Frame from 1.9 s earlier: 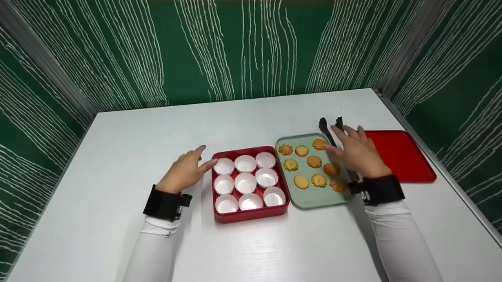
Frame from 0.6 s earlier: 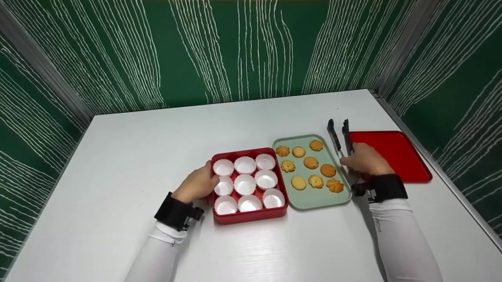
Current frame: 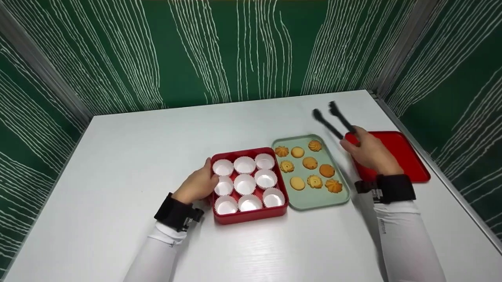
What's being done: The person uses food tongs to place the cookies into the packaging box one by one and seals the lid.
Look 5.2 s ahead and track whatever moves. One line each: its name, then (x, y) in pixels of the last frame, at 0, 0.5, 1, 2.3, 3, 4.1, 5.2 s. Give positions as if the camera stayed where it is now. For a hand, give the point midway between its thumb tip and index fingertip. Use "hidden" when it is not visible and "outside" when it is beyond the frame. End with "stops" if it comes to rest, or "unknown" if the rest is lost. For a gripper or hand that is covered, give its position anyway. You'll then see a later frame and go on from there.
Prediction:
black food tongs: (340, 128) (311, 144) (300, 152) (295, 140) (298, 135) (293, 142) (283, 125)
orange swirl cookie: (282, 151) (282, 151) hidden (288, 151) (292, 149) (288, 151) (271, 139)
left hand: (225, 164) (226, 164) (225, 164) (226, 163) (225, 164) (227, 164) (231, 176)
right hand: (354, 133) (333, 152) (322, 156) (317, 128) (322, 124) (316, 130) (316, 116)

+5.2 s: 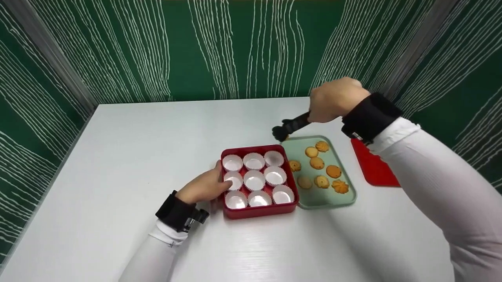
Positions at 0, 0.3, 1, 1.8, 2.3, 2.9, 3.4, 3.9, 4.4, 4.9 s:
black food tongs: (297, 123) (265, 138) (245, 151) (252, 142) (320, 130) (320, 163) (316, 162) (318, 163) (321, 163) (325, 160)
orange swirl cookie: (283, 136) (266, 144) (231, 160) (233, 165) stops
yellow flower-shaped cookie: (294, 165) (294, 165) (294, 165) (294, 165) (294, 165) (294, 165) (294, 165) (298, 162) (302, 158) (306, 155)
right hand: (331, 115) (298, 129) (272, 142) (284, 138) (345, 136) (343, 167) (340, 168) (342, 167) (345, 167) (349, 164)

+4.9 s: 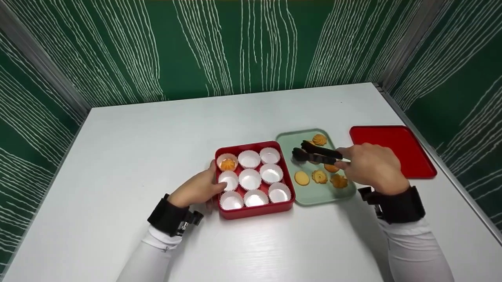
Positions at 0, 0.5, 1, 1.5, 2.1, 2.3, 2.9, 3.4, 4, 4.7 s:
black food tongs: (322, 155) (323, 151) (305, 150) (271, 157) (268, 158) (268, 159) (274, 155) (336, 134) (339, 142) (338, 142)
yellow flower-shaped cookie: (302, 151) (302, 144) (279, 144) (249, 152) (247, 155) (248, 156) (249, 163) stops
right hand: (347, 159) (349, 154) (333, 154) (300, 156) (294, 157) (294, 158) (303, 155) (360, 141) (362, 152) (360, 153)

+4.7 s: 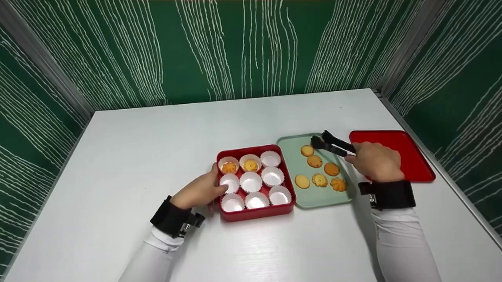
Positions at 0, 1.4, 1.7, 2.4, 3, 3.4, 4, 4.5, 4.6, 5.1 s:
black food tongs: (337, 146) (334, 147) (335, 146) (324, 136) (327, 136) (319, 127) (279, 147) (278, 151) stops
golden ridged cookie: hidden (321, 142) (321, 142) (318, 144) (322, 146) (310, 138) (267, 151) (267, 155) stops
right hand: (359, 157) (358, 151) (358, 153) (352, 127) (357, 124) (356, 118) (312, 139) (311, 143) stops

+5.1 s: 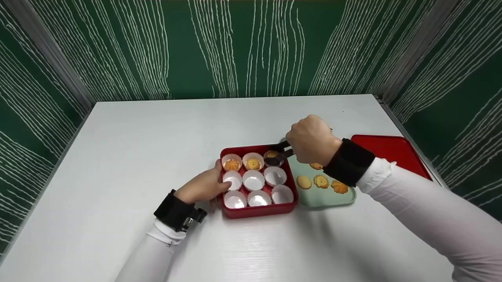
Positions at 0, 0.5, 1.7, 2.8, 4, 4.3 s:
black food tongs: (283, 151) (284, 149) (328, 154) (327, 154) (315, 149) (284, 163)
pale round cookie: hidden hidden hidden (308, 150) (287, 141) (257, 159)
right hand: (315, 145) (317, 143) (354, 159) (352, 158) (343, 154) (313, 164)

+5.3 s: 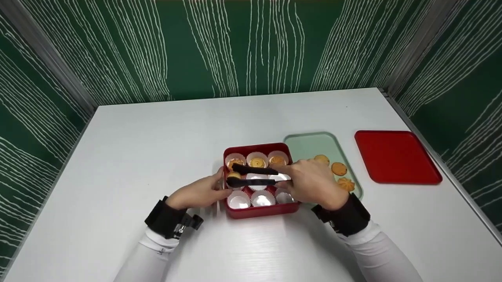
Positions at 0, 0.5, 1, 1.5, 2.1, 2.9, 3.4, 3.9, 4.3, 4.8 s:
black food tongs: (258, 176) (261, 171) (317, 139) (344, 155) (344, 160) (343, 157) (342, 149) (320, 150) (297, 163) (280, 175)
golden oval cookie: (321, 160) (321, 160) (321, 160) (321, 160) (323, 158) (325, 155) (320, 143) (291, 144) (269, 160) (257, 175)
right hand: (284, 175) (290, 169) (347, 145) (371, 157) (372, 164) (371, 159) (370, 153) (353, 155) (328, 165) (311, 173)

